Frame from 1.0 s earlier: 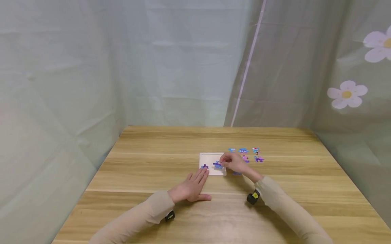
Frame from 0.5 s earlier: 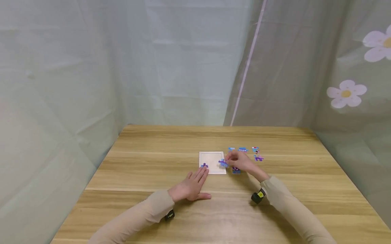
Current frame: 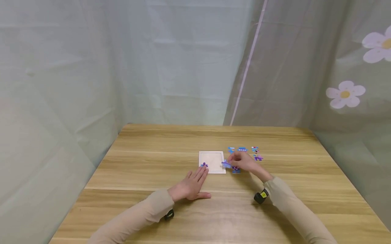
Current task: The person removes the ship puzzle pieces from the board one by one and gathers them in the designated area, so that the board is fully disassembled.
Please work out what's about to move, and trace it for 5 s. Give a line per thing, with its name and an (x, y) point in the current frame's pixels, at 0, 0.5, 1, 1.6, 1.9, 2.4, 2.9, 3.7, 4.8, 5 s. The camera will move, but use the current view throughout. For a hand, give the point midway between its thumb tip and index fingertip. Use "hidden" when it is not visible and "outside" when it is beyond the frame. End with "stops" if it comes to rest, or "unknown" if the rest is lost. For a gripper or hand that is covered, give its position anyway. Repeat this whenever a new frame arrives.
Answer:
blue and purple wide puzzle piece: (227, 165) (230, 166) (238, 167) (247, 168) stops
right hand: (223, 163) (225, 163) (233, 163) (243, 164) (242, 167) (242, 167) (234, 162) (210, 166) (197, 164) (198, 163)

